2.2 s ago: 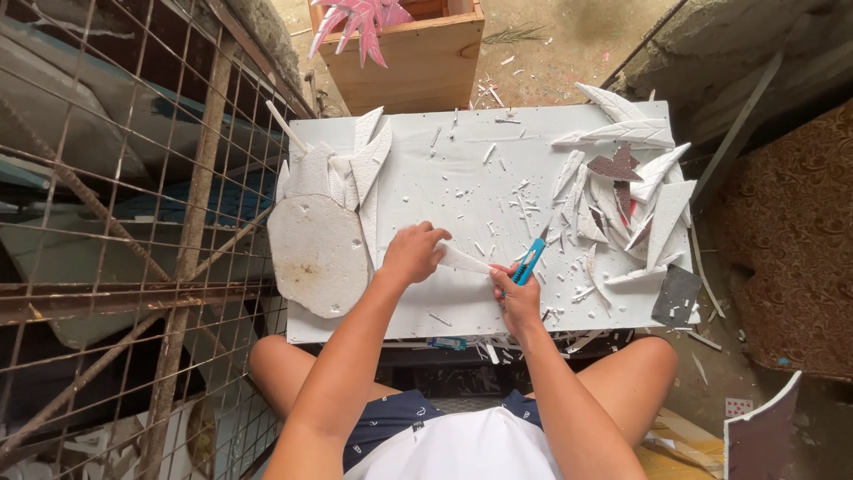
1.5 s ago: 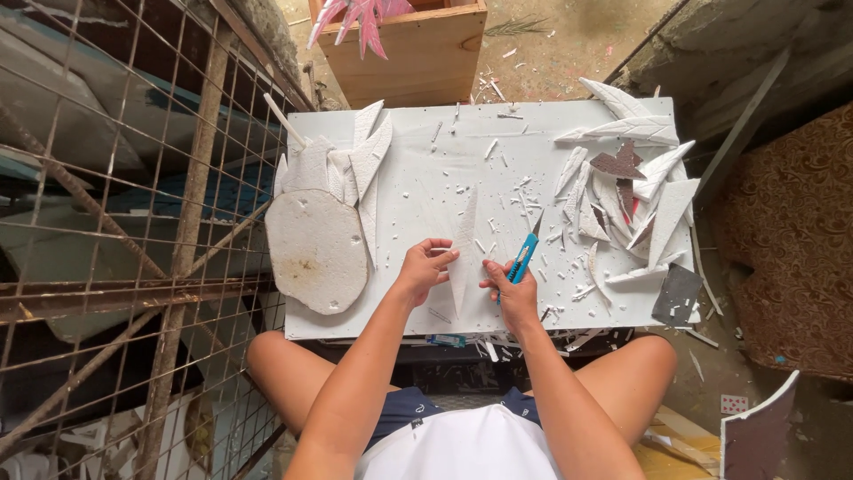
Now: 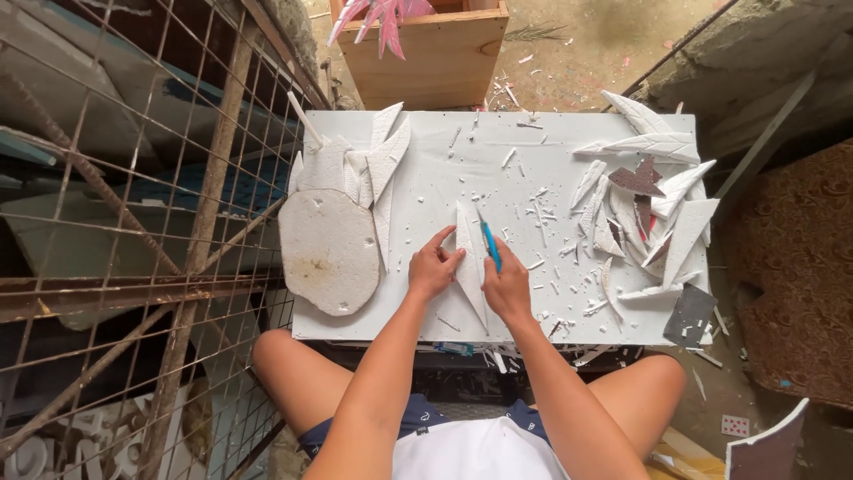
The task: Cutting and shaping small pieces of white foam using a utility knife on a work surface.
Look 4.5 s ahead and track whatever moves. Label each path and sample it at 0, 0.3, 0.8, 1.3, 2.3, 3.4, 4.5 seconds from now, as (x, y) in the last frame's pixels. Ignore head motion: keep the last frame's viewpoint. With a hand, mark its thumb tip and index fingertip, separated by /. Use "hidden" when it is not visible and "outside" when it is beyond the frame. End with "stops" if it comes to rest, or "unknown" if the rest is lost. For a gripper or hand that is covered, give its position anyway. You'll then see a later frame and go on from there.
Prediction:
blue utility knife: (490, 245) (477, 240) (473, 238) (473, 238) (480, 256) (479, 239) (474, 234)
right hand: (491, 258)/(493, 239) (479, 258)/(481, 232) (479, 258)/(477, 233) (481, 255)/(478, 232) (488, 274)/(485, 255) (485, 253)/(480, 229) (481, 248)/(477, 226)

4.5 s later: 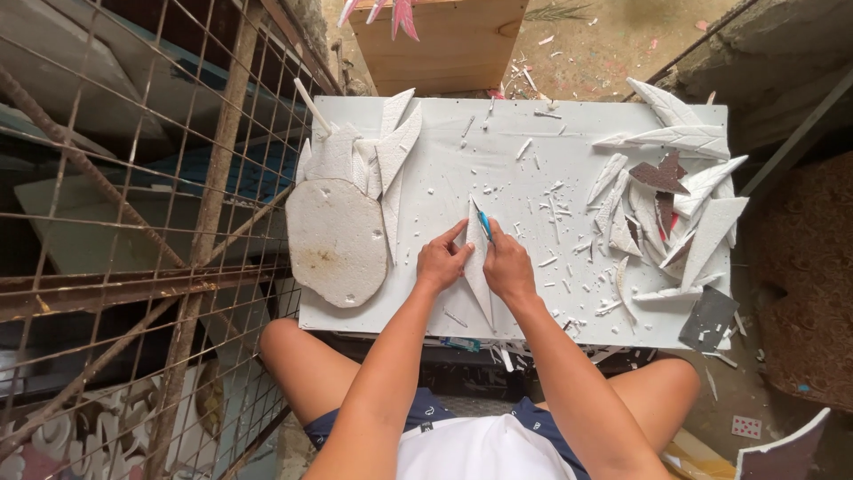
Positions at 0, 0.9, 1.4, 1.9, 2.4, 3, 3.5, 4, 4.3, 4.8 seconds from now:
blue utility knife: (486, 229) (495, 241) (488, 238) (488, 238) (488, 245) (501, 275) (522, 280) (609, 292) (582, 279) (561, 279)
long pointed white foam piece: (477, 263) (477, 263) (477, 263) (477, 263) (477, 263) (478, 261) (485, 271) (571, 267) (536, 261) (502, 255)
left hand: (469, 246)/(466, 221) (470, 245)/(466, 220) (469, 246)/(465, 221) (469, 246)/(465, 221) (469, 245)/(465, 221) (469, 249)/(465, 224) (486, 219)/(484, 217) (543, 281)/(557, 254) (528, 266)/(523, 249) (503, 272)/(500, 257)
right hand: (493, 244)/(490, 221) (499, 263)/(499, 236) (494, 258)/(494, 232) (495, 256)/(493, 231) (497, 265)/(492, 241) (478, 292)/(501, 281) (488, 306)/(513, 289) (563, 301)/(592, 295) (539, 292)/(566, 286) (540, 289)/(549, 287)

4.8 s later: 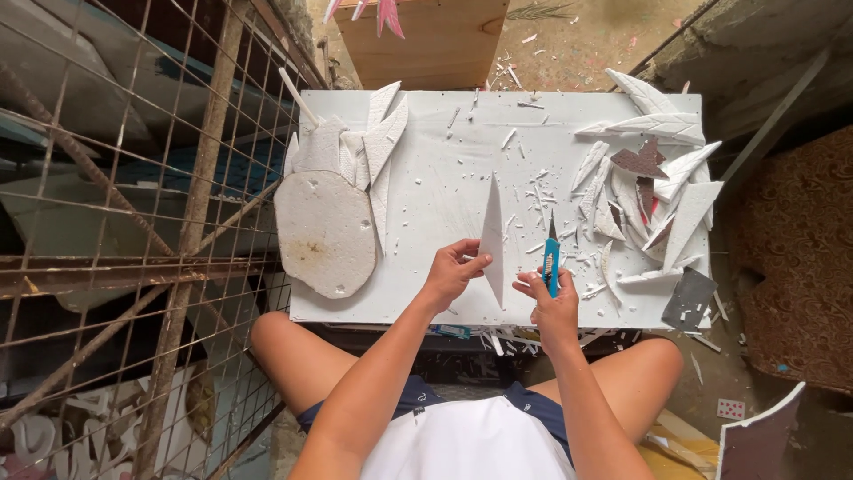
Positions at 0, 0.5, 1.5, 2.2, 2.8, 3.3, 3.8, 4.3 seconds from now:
blue utility knife: (550, 263) (543, 240) (513, 249) (506, 251) (502, 246) (504, 246) (498, 245) (496, 241)
long pointed white foam piece: (492, 240) (478, 240) (452, 225) stops
left hand: (494, 259)/(490, 245) (478, 253)/(477, 240) (444, 235)/(449, 220) (461, 225)/(463, 217) stops
right hand: (530, 273)/(538, 271) (531, 252)/(531, 245) (515, 264)/(518, 240) (508, 265)/(508, 241) (506, 258)/(505, 236) (507, 258)/(506, 237) (505, 271)/(499, 237) (504, 268)/(498, 236)

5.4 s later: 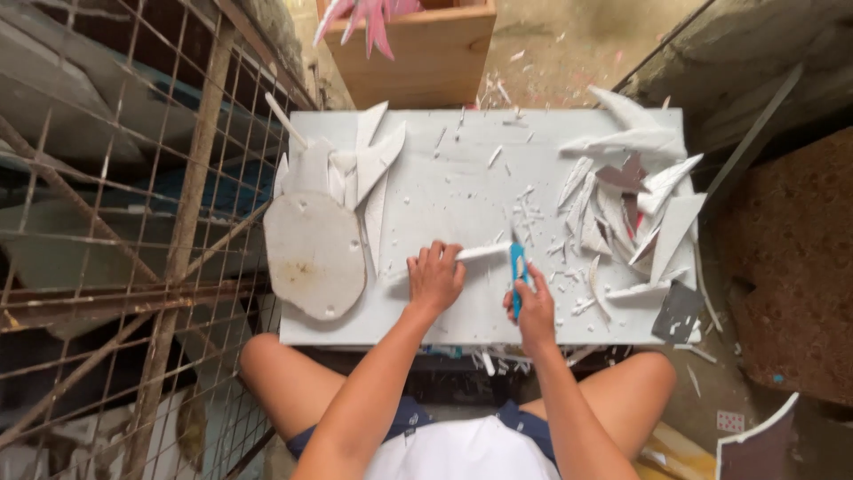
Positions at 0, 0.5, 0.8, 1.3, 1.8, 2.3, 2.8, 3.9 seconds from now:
blue utility knife: (517, 273) (513, 314) (517, 311) (491, 306) (486, 308) (487, 306) (481, 300) (480, 307)
long pointed white foam piece: (456, 259) (454, 273) stops
left hand: (460, 266)/(459, 253) (457, 278)/(460, 266) stops
right hand: (520, 283)/(524, 264) (514, 324)/(517, 304) (518, 326)/(521, 303) (494, 324)/(496, 296) (490, 325)/(490, 298) (491, 326)/(489, 299) (483, 318)/(482, 293) (488, 333)/(481, 296)

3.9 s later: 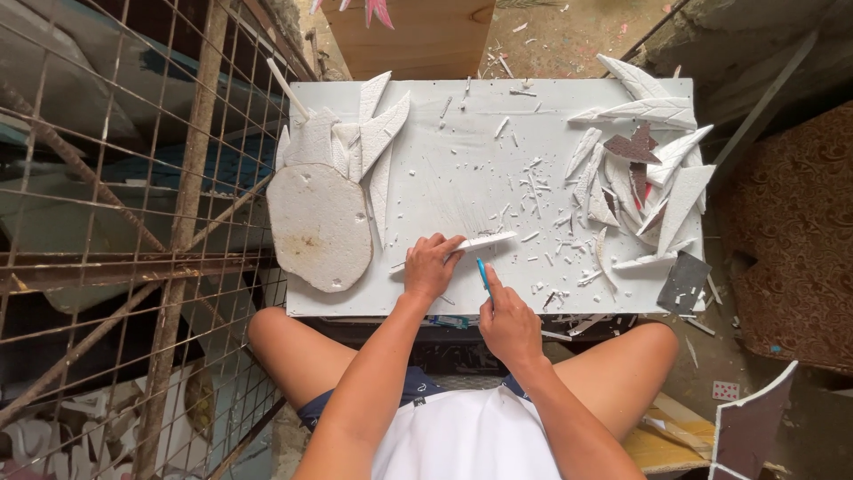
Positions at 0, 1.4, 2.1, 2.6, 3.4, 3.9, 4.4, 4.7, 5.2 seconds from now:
blue utility knife: (485, 279) (523, 274) (487, 281) (484, 282) (482, 278) (476, 277) (472, 272) (484, 267) (543, 260)
long pointed white foam piece: (457, 248) (461, 244) (470, 246) (470, 246) (470, 246) (470, 245) (472, 245) (473, 246) (500, 246)
left hand: (460, 252)/(464, 241) (462, 249)/(463, 234) (453, 255)/(456, 244) (454, 255)/(456, 244) (453, 255)/(456, 245) (453, 254)/(456, 244) (454, 255)/(456, 244) (455, 256)/(456, 245) (495, 260)/(485, 248)
right hand: (493, 304)/(486, 268) (526, 283)/(528, 263) (490, 298)/(488, 271) (487, 298)/(486, 272) (486, 296)/(484, 267) (484, 304)/(480, 268) (478, 307)/(477, 269) (489, 304)/(490, 262) (515, 264)/(525, 269)

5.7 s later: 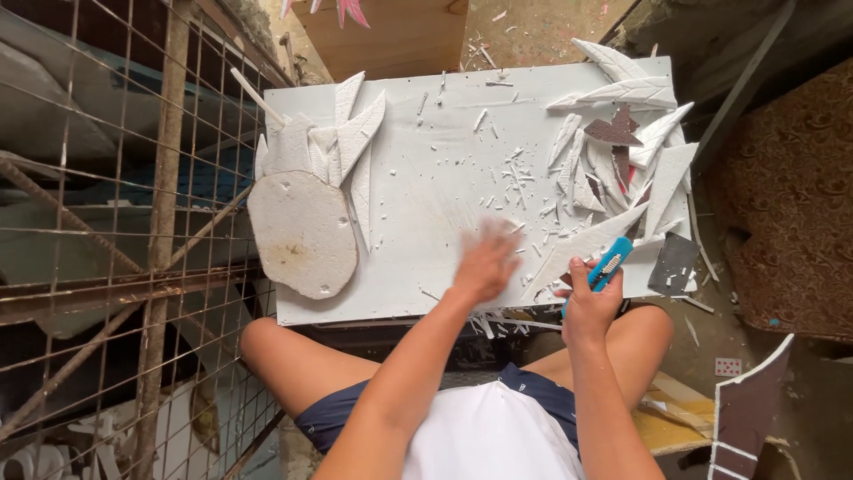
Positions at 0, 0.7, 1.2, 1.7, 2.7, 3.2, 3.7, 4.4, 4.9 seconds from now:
blue utility knife: (608, 264) (583, 247) (522, 253) (515, 248) (455, 262) (455, 262) (452, 259) (455, 268) (448, 254)
long pointed white foam piece: (580, 249) (470, 240) (468, 236) (471, 239) (473, 229) stops
left hand: (520, 257)/(522, 234) (478, 247)/(469, 229) (473, 243)/(461, 231) (466, 240)/(458, 230) (457, 241)/(447, 228) stops
right hand: (577, 258)/(591, 265) (563, 235)/(575, 259) (499, 261)/(510, 257) (505, 268)/(511, 268) (459, 281)/(460, 248) (460, 281)/(459, 248) (457, 280)/(455, 246) (462, 291)/(451, 249) (457, 292)/(450, 252)

